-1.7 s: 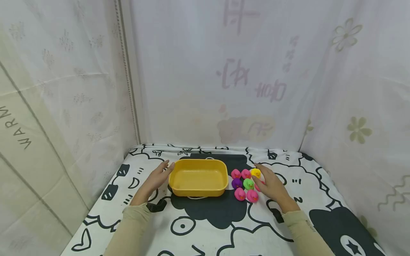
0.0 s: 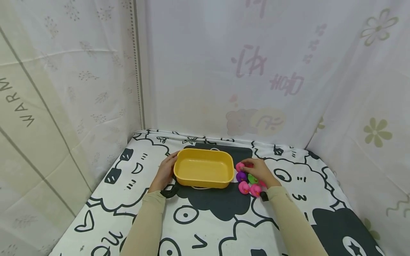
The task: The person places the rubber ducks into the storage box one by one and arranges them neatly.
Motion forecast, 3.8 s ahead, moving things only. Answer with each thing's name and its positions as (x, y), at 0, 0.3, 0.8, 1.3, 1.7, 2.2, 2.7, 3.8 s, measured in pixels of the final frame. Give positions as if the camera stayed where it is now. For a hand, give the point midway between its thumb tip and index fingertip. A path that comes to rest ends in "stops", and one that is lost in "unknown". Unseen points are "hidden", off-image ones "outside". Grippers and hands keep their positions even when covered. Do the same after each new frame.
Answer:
pink rubber duck: (240, 167) (240, 167) (241, 164) (239, 159) (229, 151) (214, 149) (200, 154) (187, 163)
right hand: (237, 167) (237, 166) (237, 162) (236, 157) (227, 150) (211, 148) (195, 151) (182, 161)

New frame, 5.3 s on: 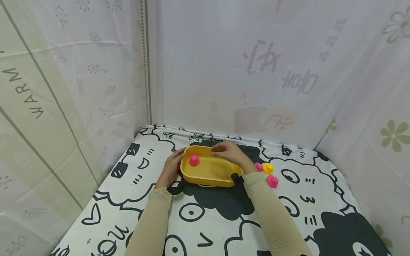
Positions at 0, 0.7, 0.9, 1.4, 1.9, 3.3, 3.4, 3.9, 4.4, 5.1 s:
pink rubber duck: (259, 166) (259, 166) (259, 166) (258, 167) (257, 167) (258, 166) (257, 165) (256, 163) (250, 157) (235, 149)
right hand: (207, 153) (254, 158) (255, 162) (254, 167) (254, 167) (254, 165) (253, 164) (253, 162) (247, 155) (231, 148)

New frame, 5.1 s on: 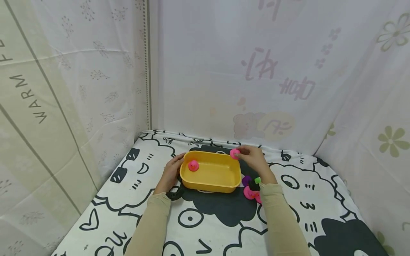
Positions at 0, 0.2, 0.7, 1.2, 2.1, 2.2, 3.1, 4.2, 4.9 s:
pink rubber duck: (234, 154) (226, 154) (208, 162) (206, 166) stops
right hand: (231, 153) (222, 152) (203, 160) (199, 163) (198, 165) (199, 164) (203, 159) (219, 156) (247, 159)

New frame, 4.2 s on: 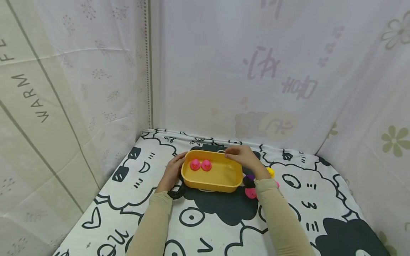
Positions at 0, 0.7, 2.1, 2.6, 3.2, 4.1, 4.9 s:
right hand: (220, 155) (248, 158) (266, 167) stops

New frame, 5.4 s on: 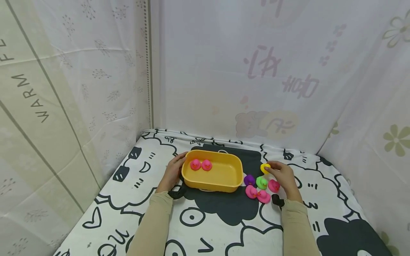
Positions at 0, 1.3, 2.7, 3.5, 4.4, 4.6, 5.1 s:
yellow rubber duck: (265, 169) (245, 157) (220, 163) (217, 169) stops
right hand: (262, 165) (241, 155) (214, 160) (211, 167) (211, 165) stops

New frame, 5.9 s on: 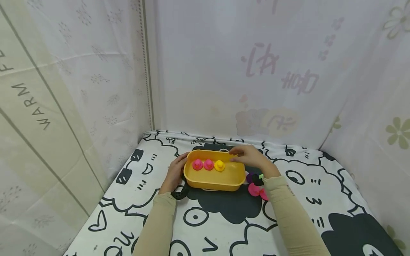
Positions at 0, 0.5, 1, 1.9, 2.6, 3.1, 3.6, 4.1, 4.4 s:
right hand: (225, 158) (247, 164) (250, 170) (250, 178) (247, 179) (247, 179) (247, 178) stops

